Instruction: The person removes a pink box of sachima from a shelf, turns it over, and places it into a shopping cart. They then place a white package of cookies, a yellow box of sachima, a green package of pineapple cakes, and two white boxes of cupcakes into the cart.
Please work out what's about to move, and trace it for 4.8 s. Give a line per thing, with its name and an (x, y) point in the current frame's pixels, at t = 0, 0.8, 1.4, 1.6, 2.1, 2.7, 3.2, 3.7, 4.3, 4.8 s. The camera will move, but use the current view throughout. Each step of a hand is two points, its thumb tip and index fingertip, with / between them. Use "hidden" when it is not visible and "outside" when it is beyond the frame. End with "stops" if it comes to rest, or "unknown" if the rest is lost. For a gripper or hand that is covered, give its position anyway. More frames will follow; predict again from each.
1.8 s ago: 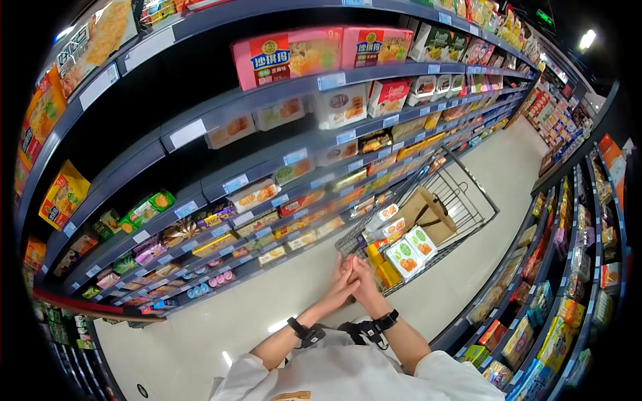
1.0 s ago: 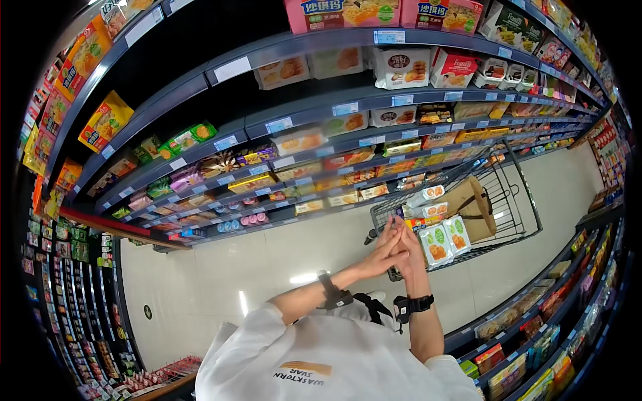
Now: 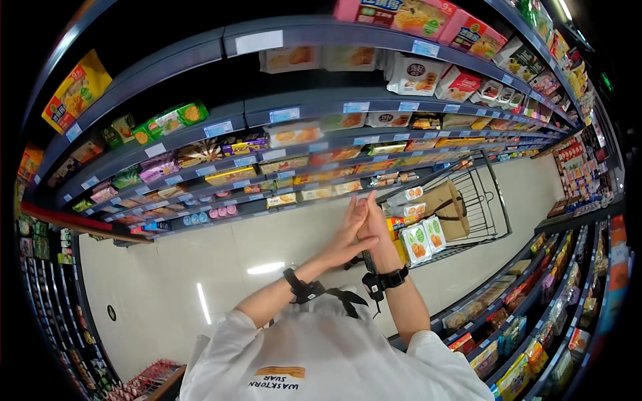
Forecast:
pink sachima box: (393, 14) (393, 14) (393, 14) (393, 14) (367, 3) (350, 0) outside (364, 111) (367, 235) (392, 274)
left hand: (374, 240)/(369, 204) (330, 139)/(334, 127) (367, 27)/outside (363, 25)/outside (349, 23)/outside (324, 21)/outside (346, 35)/outside (319, 128)/(311, 110) (336, 241)/(329, 220) (371, 266)/(370, 247)
right hand: (373, 195)/(355, 204) (411, 110)/(409, 97) (437, 45)/(446, 32) (435, 40)/(443, 28) (411, 36)/(419, 23) (390, 17)/(419, 8) (402, 33)/(431, 17) (413, 118)/(426, 100) (388, 259)/(400, 246) (405, 297)/(415, 291)

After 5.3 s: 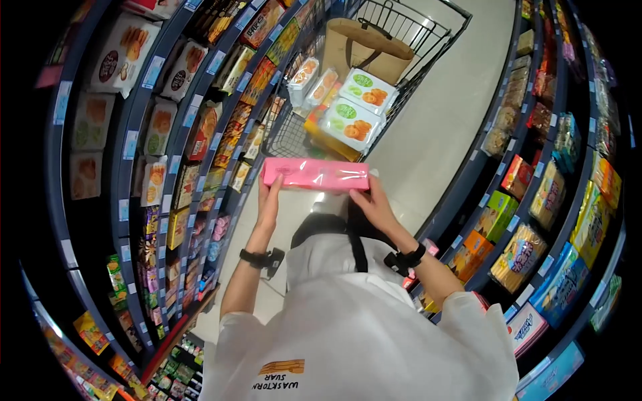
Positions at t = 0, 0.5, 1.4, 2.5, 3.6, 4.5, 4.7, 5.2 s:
pink sachima box: (316, 174) (314, 153) (320, 152) stops
left hand: (279, 176)/(272, 166) (291, 139)/(284, 132) (298, 142)/(293, 138) (296, 182)/(291, 172) (320, 177)/(312, 162) (317, 108)/(309, 110) (329, 117)/(325, 116) (328, 124)/(323, 119)
right hand: (353, 192)/(357, 174) (343, 161)/(343, 160) (336, 160)/(341, 158) (348, 184)/(348, 173) (368, 153)/(364, 146) (360, 135)/(372, 124) (356, 134)/(374, 128) (355, 138)/(367, 135)

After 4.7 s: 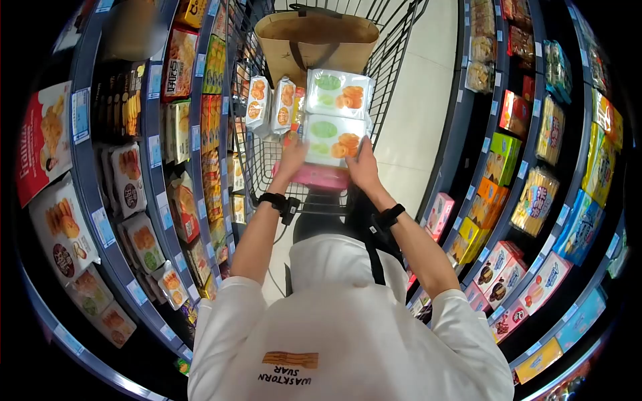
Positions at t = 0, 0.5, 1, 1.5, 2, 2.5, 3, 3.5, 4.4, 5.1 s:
white and green cookie package: (334, 140) (331, 151) (305, 197) (211, 311) (117, 317) (108, 292) (104, 293) (100, 295) (96, 298) (96, 298)
left hand: (307, 142)/(301, 138) (311, 156)/(302, 150) (292, 231)/(265, 215) (233, 337)/(223, 340) (143, 344)/(131, 342) (123, 321)/(113, 320) (117, 314)/(107, 312) (117, 318)/(109, 316) (169, 329)/(166, 323) (344, 267)/(339, 262)
right hand: (346, 155)/(362, 137) (348, 164)/(358, 150) (332, 205)/(326, 183) (235, 328)/(206, 314) (122, 334)/(97, 317) (105, 301)/(87, 289) (118, 312)/(97, 302) (122, 313)/(105, 300) (174, 320)/(161, 311) (364, 255)/(361, 246)

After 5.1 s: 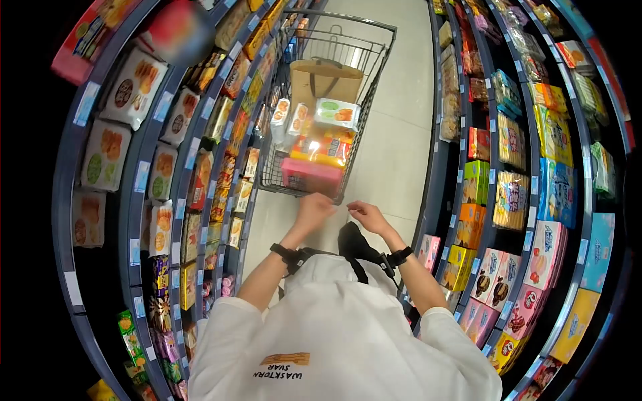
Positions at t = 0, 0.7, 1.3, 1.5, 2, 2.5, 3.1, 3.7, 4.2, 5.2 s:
white and green cookie package: (337, 113) (337, 113) (336, 113) (336, 114) (333, 116) (284, 130) (161, 193) (104, 169) (112, 166) (116, 155)
left hand: (333, 209)/(329, 207) (313, 157)/(314, 158) (325, 117)/(317, 111) (324, 119)/(316, 117) (314, 114)/(311, 113) (267, 168)/(261, 161) (177, 239)/(152, 236) (117, 207)/(101, 206) (120, 197)/(105, 197) (174, 202)/(179, 201)
right hand: (351, 211)/(349, 206) (347, 154)/(346, 150) (345, 122)/(357, 114) (341, 120)/(352, 119) (342, 122)/(347, 129) (311, 131)/(308, 121) (193, 185)/(182, 160) (113, 158)/(110, 134) (121, 155)/(119, 133) (199, 178)/(194, 167)

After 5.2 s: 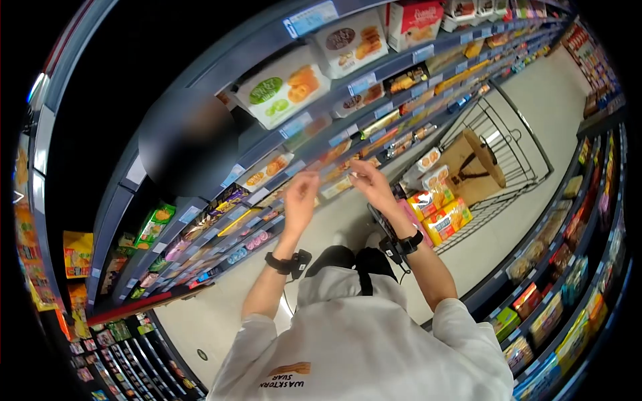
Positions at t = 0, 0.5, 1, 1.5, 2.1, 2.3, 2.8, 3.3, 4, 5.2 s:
pink sachima box: (414, 222) (414, 222) (414, 222) (414, 222) (413, 226) (408, 228) (409, 230) (422, 226) (443, 271) (173, 227)
left hand: (315, 180)/(319, 182) (360, 245)/(362, 243) (391, 280)/(388, 277) (419, 278)/(428, 267) (408, 215)/(410, 202) (403, 214)/(409, 200) (400, 211)/(410, 204) (418, 207)/(425, 200) (429, 271)/(427, 248) (129, 293)/(116, 258)
right hand: (351, 178)/(351, 162) (367, 251)/(368, 241) (413, 291)/(415, 283) (430, 281)/(429, 276) (429, 242)/(437, 238) (420, 244)/(432, 240) (423, 245)/(431, 241) (434, 248)/(444, 240) (480, 296)/(490, 272) (226, 224)/(222, 171)

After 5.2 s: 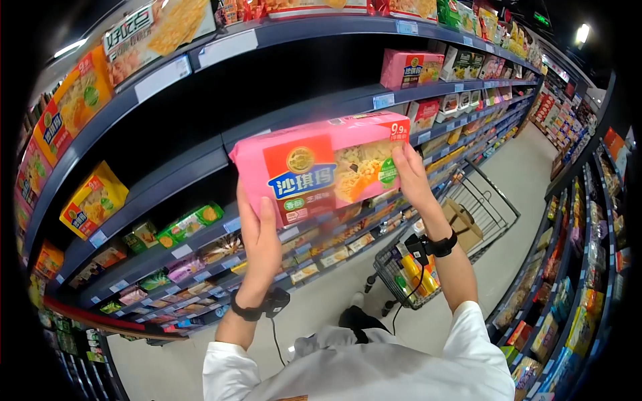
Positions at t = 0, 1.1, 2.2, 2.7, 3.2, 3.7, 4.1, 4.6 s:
pink sachima box: (323, 167) (325, 81) (342, 79) (342, 82) (334, 79) stops
left hand: (262, 197)/(249, 171) (301, 85)/(290, 77) (322, 83)/(308, 74) (322, 84)/(306, 74) (323, 103)/(315, 88) (362, 254)/(362, 257) (402, 327)/(399, 324) (441, 332)/(435, 330)
right hand: (393, 151)/(382, 138) (369, 69)/(368, 62) (411, 93)/(412, 80) (419, 106)/(420, 97) (440, 151)/(441, 144) (405, 278)/(404, 274) (408, 327)/(407, 323) (447, 348)/(446, 345)

